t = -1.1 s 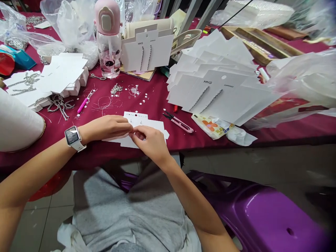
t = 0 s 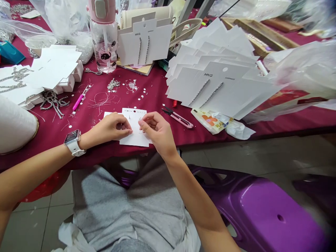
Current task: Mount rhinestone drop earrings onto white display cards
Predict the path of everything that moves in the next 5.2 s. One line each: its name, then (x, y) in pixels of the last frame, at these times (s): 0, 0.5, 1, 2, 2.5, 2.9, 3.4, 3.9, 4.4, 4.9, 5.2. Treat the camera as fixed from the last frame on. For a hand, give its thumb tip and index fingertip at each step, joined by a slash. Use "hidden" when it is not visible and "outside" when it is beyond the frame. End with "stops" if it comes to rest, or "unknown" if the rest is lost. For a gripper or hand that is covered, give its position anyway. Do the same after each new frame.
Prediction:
left hand: (132, 132)/(129, 133) (132, 131)/(129, 131) (130, 127)/(127, 131) (132, 127)/(129, 130) (131, 127)/(128, 132) (128, 127)/(126, 131) (125, 129)/(120, 133) (133, 130)/(131, 132) (131, 132)/(133, 122) (131, 130)/(131, 117) (130, 131)/(131, 117)
right hand: (138, 123)/(139, 123) (135, 127)/(133, 128) (135, 128)/(134, 122) (130, 132)/(129, 131) (127, 131)/(130, 130) (136, 131)/(134, 134) (144, 135)/(141, 138) (138, 129)/(136, 131) (135, 125)/(132, 128) stops

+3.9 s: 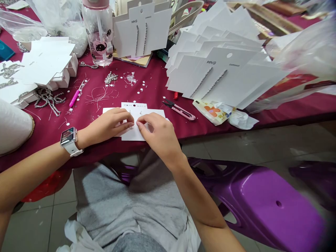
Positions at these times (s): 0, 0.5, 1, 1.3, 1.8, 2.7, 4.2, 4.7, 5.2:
left hand: (133, 125)/(131, 127) (132, 127)/(133, 116) (132, 125)/(130, 112) (130, 126)/(131, 112) (129, 124)/(129, 111) (128, 124)/(131, 112) (126, 124)/(129, 113) (125, 126)/(132, 118) (127, 126)/(132, 122)
right hand: (138, 124)/(136, 126) (135, 120)/(132, 123) (134, 120)/(133, 122) (134, 121)/(133, 124) (131, 126)/(131, 122) (129, 127)/(128, 127) (131, 125)/(131, 129) (135, 128)/(133, 131) (136, 135)/(136, 138)

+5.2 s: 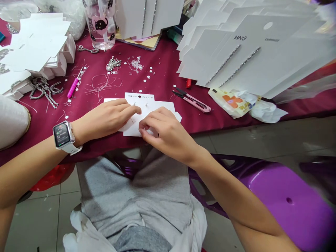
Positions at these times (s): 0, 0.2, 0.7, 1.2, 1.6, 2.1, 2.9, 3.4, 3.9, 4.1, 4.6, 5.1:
left hand: (131, 119)/(137, 114) (132, 121)/(136, 118) (131, 124)/(133, 123) (133, 123)/(136, 124) (131, 118)/(138, 116) (131, 116)/(138, 115) (145, 119)/(144, 120) (145, 116)/(144, 120) (143, 114)/(144, 119) (143, 114)/(144, 119) (146, 116)/(145, 118) (146, 117)/(144, 118)
right hand: (142, 130)/(141, 133) (143, 131)/(144, 136) (146, 137)/(146, 141) (142, 132)/(141, 135) (161, 120)/(159, 118) (189, 103)/(191, 102) (150, 125)/(151, 124) (160, 124)/(151, 124) (156, 125)/(153, 128) (160, 127)/(154, 125) (152, 125)/(153, 125) (160, 128)/(155, 129)

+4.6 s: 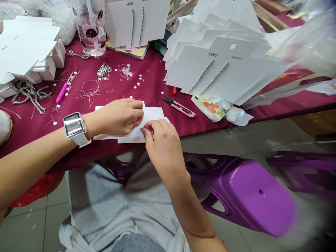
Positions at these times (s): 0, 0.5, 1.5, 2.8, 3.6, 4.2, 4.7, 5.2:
left hand: (137, 122)/(136, 123) (137, 122)/(136, 123) (138, 124)/(134, 124) (133, 123)/(127, 123) (131, 120)/(126, 124) (121, 127)/(124, 126) (133, 122)/(128, 122) (132, 124)/(126, 123)
right hand: (143, 130)/(144, 130) (151, 133)/(146, 134) (147, 131)/(141, 133) (143, 136)/(141, 141) (144, 139)/(144, 143) (87, 151)/(73, 141) (134, 95)/(133, 85) (129, 125)/(143, 123)

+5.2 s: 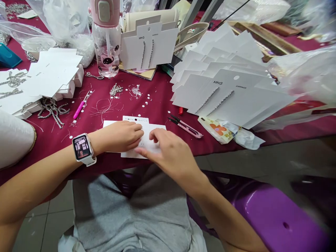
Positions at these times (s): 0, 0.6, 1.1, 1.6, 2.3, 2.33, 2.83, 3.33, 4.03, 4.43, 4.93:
pink thread snips: (186, 127) (186, 127) (186, 127) (186, 127) (186, 127) (186, 127) (186, 127) (186, 127) (185, 125) (170, 140) (158, 142)
left hand: (140, 142)/(134, 140) (140, 141)/(133, 141) (141, 139)/(133, 140) (138, 140)/(134, 139) (138, 139)/(134, 139) (138, 138)/(133, 138) (136, 139)/(133, 139) (138, 137)/(137, 136) stops
right hand: (138, 144)/(151, 142) (151, 148)/(146, 148) (141, 144)/(146, 142) (155, 150)/(148, 149) stops

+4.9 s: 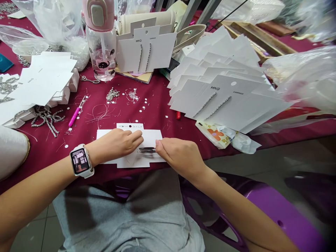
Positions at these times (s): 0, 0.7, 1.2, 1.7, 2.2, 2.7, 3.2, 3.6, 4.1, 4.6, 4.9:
pink thread snips: (155, 150) (153, 149) (157, 154) (151, 157) (149, 159) (158, 147) (151, 155) (143, 151) (144, 151) (142, 150) (146, 150)
left hand: (136, 143)/(134, 143) (136, 142)/(134, 143) (127, 149)/(134, 146) (124, 173)/(135, 162) (124, 172)/(135, 162) (121, 156)/(130, 146) (128, 146)/(128, 145) (126, 145)/(125, 145) (127, 146)/(126, 145) (127, 144)/(126, 143) (122, 144)/(126, 145)
right hand: (157, 141)/(163, 152) (154, 140)/(161, 151) (157, 159)/(157, 149) (150, 162)/(152, 151) (149, 162)/(150, 153) (157, 153)/(156, 143) (152, 144)/(158, 156) (143, 141)/(153, 153) (146, 141)/(154, 154) (144, 141)/(153, 153) (149, 141)/(156, 153)

